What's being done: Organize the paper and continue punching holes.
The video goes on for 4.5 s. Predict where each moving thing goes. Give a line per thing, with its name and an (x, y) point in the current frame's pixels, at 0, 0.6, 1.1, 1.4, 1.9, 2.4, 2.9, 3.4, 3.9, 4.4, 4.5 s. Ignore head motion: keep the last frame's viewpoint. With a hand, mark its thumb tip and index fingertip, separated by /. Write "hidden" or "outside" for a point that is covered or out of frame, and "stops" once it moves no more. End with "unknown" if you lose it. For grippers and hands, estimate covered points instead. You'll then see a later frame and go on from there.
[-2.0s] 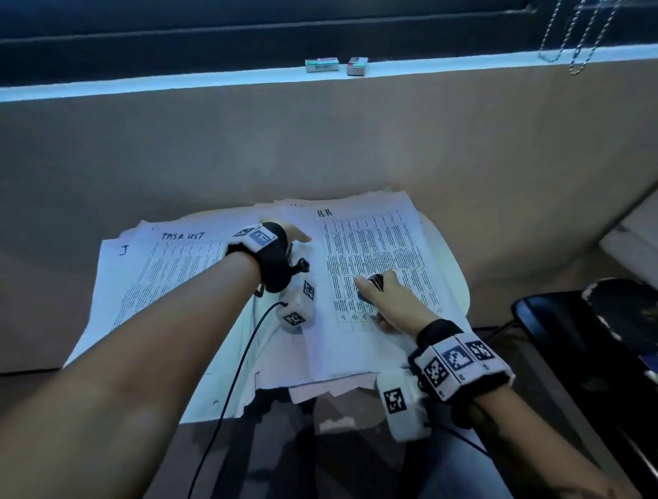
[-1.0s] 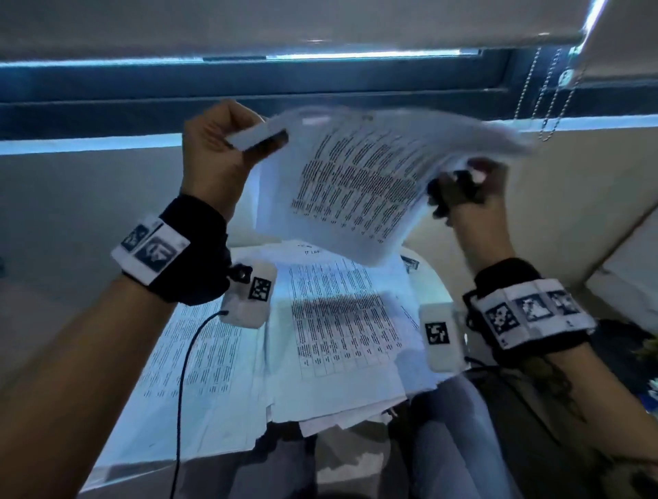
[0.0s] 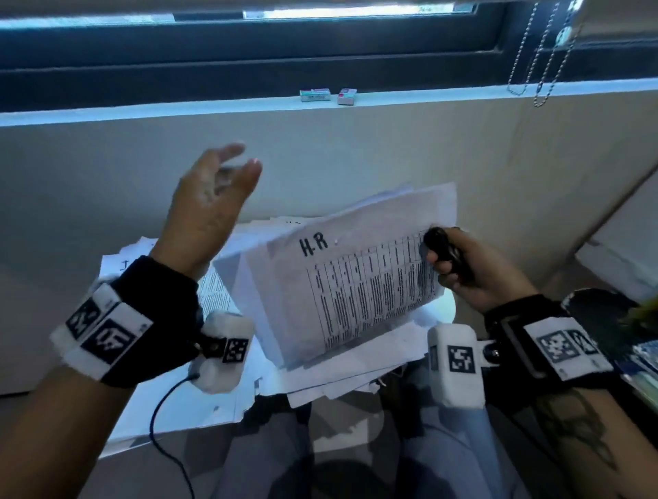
paper stack labeled H.R: (355, 276) (360, 289) (358, 284) (354, 293) (340, 302) (360, 264) (362, 260) (363, 258) (359, 258) stops
small black hole puncher: (447, 253) (422, 253) (412, 262) (412, 266) (376, 236) (340, 298) (336, 293) (339, 291) (345, 290) (353, 290) (355, 290)
left hand: (263, 156)/(251, 142) (337, 306)/(329, 284) (357, 260)/(350, 251) (353, 269)/(355, 256) (339, 282)/(335, 267) (327, 271)/(332, 271) (323, 263)/(331, 268) (327, 263)/(333, 270) (326, 263)/(333, 272) (331, 269)/(336, 267) (335, 267)/(335, 268)
right hand: (435, 226)/(432, 238) (411, 226)/(414, 235) (409, 238)/(406, 241) (373, 260)/(413, 249) (354, 250)/(362, 198) (311, 297)/(341, 289) (306, 284)/(335, 283) (309, 278)/(341, 278) (315, 280)/(341, 282) (329, 281)/(346, 285) (332, 280)/(346, 286)

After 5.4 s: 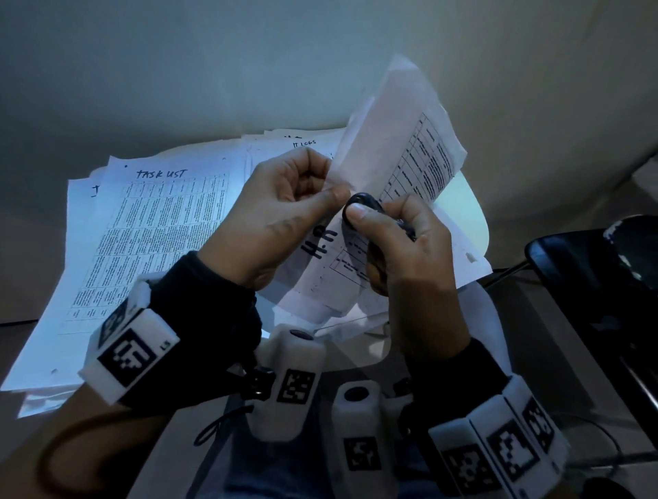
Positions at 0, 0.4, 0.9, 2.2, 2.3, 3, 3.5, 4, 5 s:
paper stack labeled H.R: (375, 180) (348, 184) (354, 191) (345, 166) (342, 165) (345, 186) (365, 177) (378, 172) (380, 160)
small black hole puncher: (375, 213) (419, 235) (417, 240) (417, 240) (417, 240) (406, 242) (339, 230) (325, 231) (340, 226)
left hand: (358, 194)/(351, 186) (316, 175)/(308, 166) (333, 176)/(322, 168) (296, 134)/(270, 110) (299, 139)/(283, 123) (297, 166)/(293, 153) (314, 190)/(315, 180) (313, 190)/(317, 181) (318, 185)/(324, 186)
right hand: (348, 206)/(368, 223) (390, 235)/(411, 223) (400, 202)/(408, 186) (426, 191)/(419, 192) (434, 194)/(421, 192) (381, 254)/(403, 225) (297, 234)/(323, 199) (281, 222)/(330, 213) (300, 222)/(334, 220)

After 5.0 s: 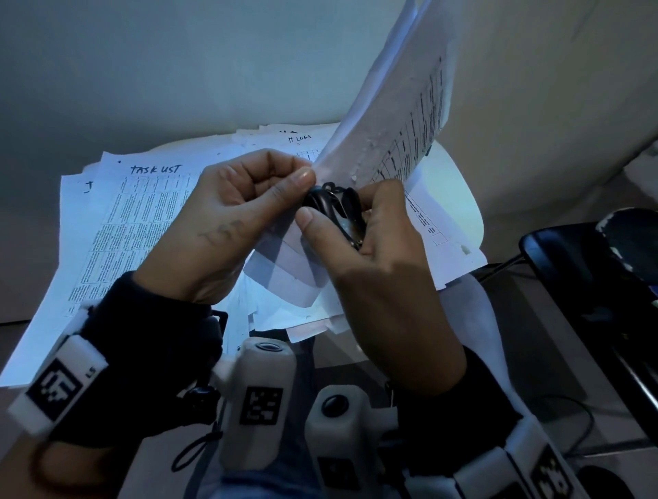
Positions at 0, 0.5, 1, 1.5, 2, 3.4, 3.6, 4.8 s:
paper stack labeled H.R: (375, 149) (377, 160) (391, 162) (401, 152) (403, 163) hidden hidden (118, 246)
small black hole puncher: (336, 212) (337, 215) (354, 210) (361, 215) (359, 215) (397, 230) (397, 230) (390, 231)
left hand: (314, 175)/(320, 176) (326, 183)/(318, 186) (344, 203)/(344, 175) (335, 184)/(349, 186) (347, 186)/(348, 208) (241, 107)/(268, 109) (216, 83)/(251, 71) (101, 217)/(67, 189)
right hand: (297, 211)/(330, 210) (309, 216)/(329, 227) (342, 197)/(365, 223) (352, 201)/(376, 225) (349, 202)/(371, 223) (385, 124)/(386, 72) (381, 119)/(365, 100) (382, 237)/(385, 214)

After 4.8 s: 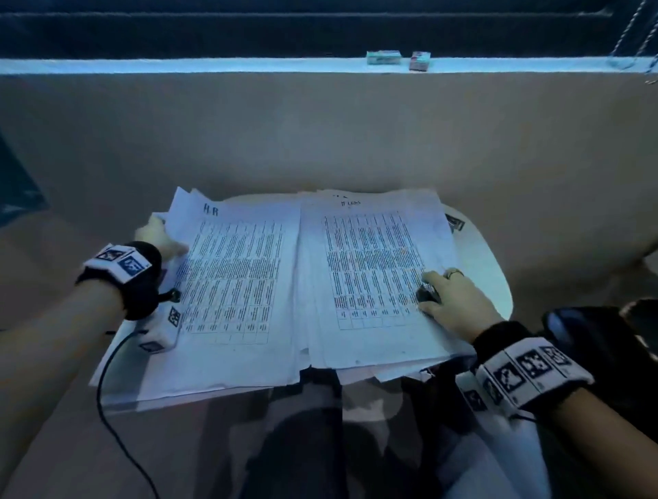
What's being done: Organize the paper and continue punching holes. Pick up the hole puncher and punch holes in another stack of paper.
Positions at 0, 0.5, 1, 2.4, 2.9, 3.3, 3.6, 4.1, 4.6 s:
paper stack labeled H.R: (228, 283) (206, 259) stops
paper stack labeled IT LOGS: (375, 273) (375, 273) (392, 268) (410, 236) (472, 94) (419, 271) (417, 267) (419, 276) (421, 282)
small black hole puncher: (428, 294) (432, 289) (434, 289) (436, 131) (641, 101) (513, 288) (520, 276) (481, 214) (487, 252)
left hand: (183, 252)/(161, 226) (340, 229)/(320, 223) (332, 239)/(321, 227) (346, 168)/(329, 152) (346, 105)/(355, 98) (329, 279)/(361, 253) (285, 257)/(348, 250) (427, 258)/(415, 214) (406, 239)/(395, 257)
right hand: (420, 299)/(423, 278) (420, 287)/(429, 279) (422, 288)/(431, 279) (429, 144)/(422, 143) (580, 78)/(567, 63) (490, 279)/(482, 240) (500, 278)/(488, 281) (452, 241)/(459, 232) (438, 246)/(473, 236)

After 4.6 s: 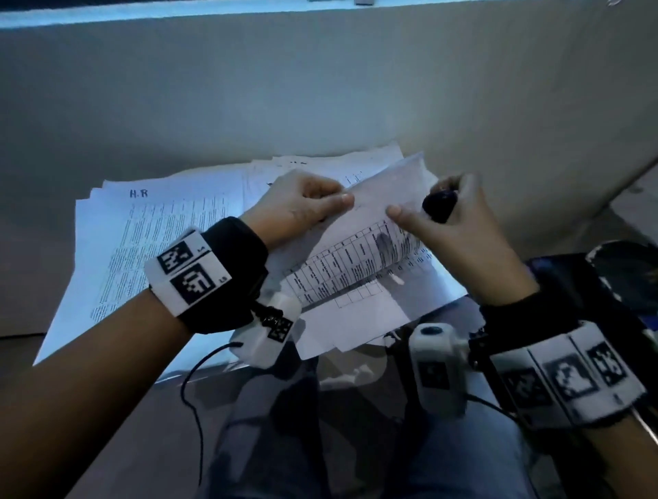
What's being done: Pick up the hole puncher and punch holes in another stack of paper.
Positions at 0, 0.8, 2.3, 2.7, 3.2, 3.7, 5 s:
paper stack labeled IT LOGS: (350, 242) (355, 238) (359, 240) (359, 231) (357, 211) (351, 222) (352, 218)
small black hole puncher: (440, 205) (371, 233) (387, 231) (386, 235) (404, 243) (394, 216) (335, 253)
left hand: (355, 199)/(346, 220) (353, 205)/(359, 228) (358, 211)/(362, 232) (363, 202)/(361, 223) (334, 176)/(341, 195) (347, 190)/(323, 171) (319, 225)/(320, 221)
right hand: (388, 203)/(427, 189) (336, 222)/(374, 218) (356, 221)/(375, 226) (357, 227)/(369, 227) (378, 234)/(388, 238) (372, 206)/(391, 212) (298, 242)/(334, 235)

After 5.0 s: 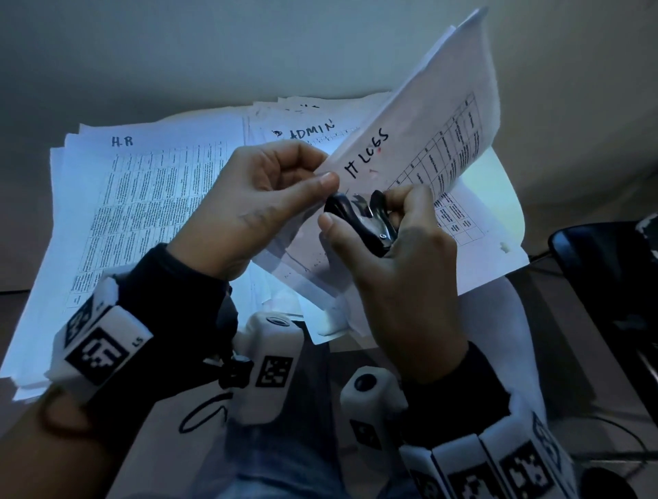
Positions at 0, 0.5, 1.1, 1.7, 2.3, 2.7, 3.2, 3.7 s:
paper stack labeled IT LOGS: (386, 175) (397, 162) (396, 162) (403, 178) (413, 186) (382, 168) (371, 159) (344, 120)
small black hole puncher: (362, 221) (364, 217) (367, 211) (395, 219) (406, 234) (444, 227) (502, 169) (504, 64)
left hand: (341, 183)/(342, 178) (343, 167)/(351, 178) (339, 172)/(341, 181) (359, 195)/(361, 191) (380, 199)/(369, 193) (330, 152)/(308, 121) (324, 134)/(317, 86) (286, 85)/(301, 61)

